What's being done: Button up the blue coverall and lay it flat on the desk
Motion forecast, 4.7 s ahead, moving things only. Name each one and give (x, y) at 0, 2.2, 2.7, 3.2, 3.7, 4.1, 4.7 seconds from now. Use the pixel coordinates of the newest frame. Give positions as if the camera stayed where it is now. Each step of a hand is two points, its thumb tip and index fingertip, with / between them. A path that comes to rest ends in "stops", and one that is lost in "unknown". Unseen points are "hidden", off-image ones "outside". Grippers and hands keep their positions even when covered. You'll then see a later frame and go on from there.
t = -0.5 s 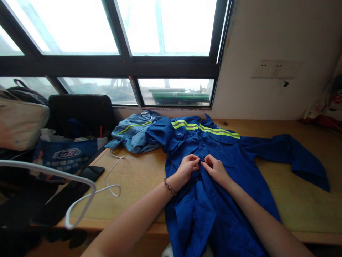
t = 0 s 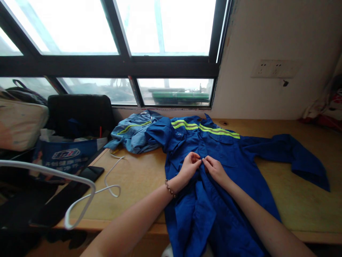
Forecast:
dark blue coverall with reflective stripes: (216, 182) (216, 171) (215, 172) (217, 176) stops
left hand: (203, 161)/(199, 158) (188, 158)/(187, 161) (184, 158)/(182, 153) (172, 180)/(189, 177) (205, 195)/(203, 186) (207, 192)/(201, 184) (206, 177)/(202, 174)

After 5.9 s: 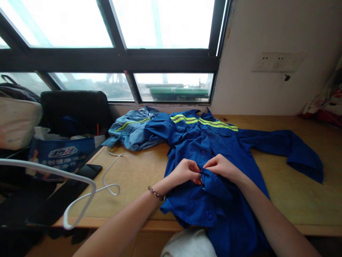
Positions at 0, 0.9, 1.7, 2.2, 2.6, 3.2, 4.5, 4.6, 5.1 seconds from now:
left hand: (204, 177)/(200, 174) (204, 176)/(202, 174) (202, 167)/(198, 170) (200, 170)/(195, 162) (200, 169)/(200, 162) (191, 156)/(196, 152) (208, 165)/(206, 165) (207, 162)/(204, 161) (206, 155)/(203, 155)
right hand: (205, 172)/(202, 174) (204, 172)/(204, 173) (201, 173)/(203, 173) (199, 169)/(206, 173) (201, 162)/(209, 168) (204, 164)/(203, 162) (209, 156)/(206, 155) (207, 157)/(204, 159) (212, 151)/(208, 155)

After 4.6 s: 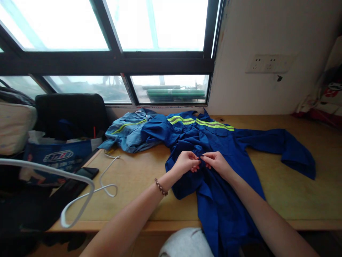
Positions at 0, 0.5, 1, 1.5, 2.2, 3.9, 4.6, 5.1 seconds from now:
dark blue coverall with reflective stripes: (214, 175) (213, 176) (213, 176) (212, 177) (212, 177) hidden (209, 193) (205, 178)
left hand: (202, 162)/(200, 161) (201, 155)/(199, 156) (202, 157)/(201, 159) (199, 159)/(197, 161) (200, 160)/(197, 156) unknown
right hand: (202, 157)/(200, 159) (207, 151)/(203, 155) (201, 159)/(202, 160) (199, 162)/(202, 164) (200, 158)/(203, 162) unknown

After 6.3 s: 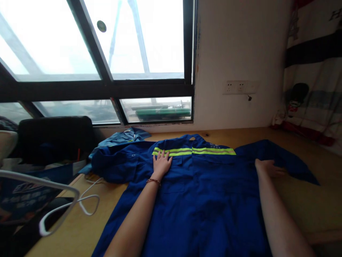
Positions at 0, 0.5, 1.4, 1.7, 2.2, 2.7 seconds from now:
left hand: (172, 158)/(170, 152) (172, 158)/(170, 153) (161, 149)/(171, 149) (161, 149)/(171, 149) (160, 148)/(170, 149) (154, 150)/(158, 145)
right hand: (257, 159)/(267, 159) (286, 159)/(281, 151) (221, 161)/(223, 151) (222, 156)/(219, 154) (199, 180)/(195, 186) (231, 156)/(228, 153)

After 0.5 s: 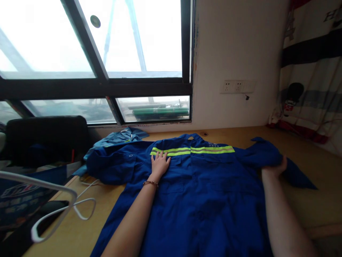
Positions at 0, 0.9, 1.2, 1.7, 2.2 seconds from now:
left hand: (170, 158)/(168, 152) (159, 149)/(169, 148) (159, 149)/(170, 148) (158, 148)/(168, 149) (152, 150)/(156, 145)
right hand: (283, 157)/(277, 149) (219, 160)/(221, 150) (220, 156)/(218, 153) (198, 179)/(194, 185) (229, 155)/(226, 152)

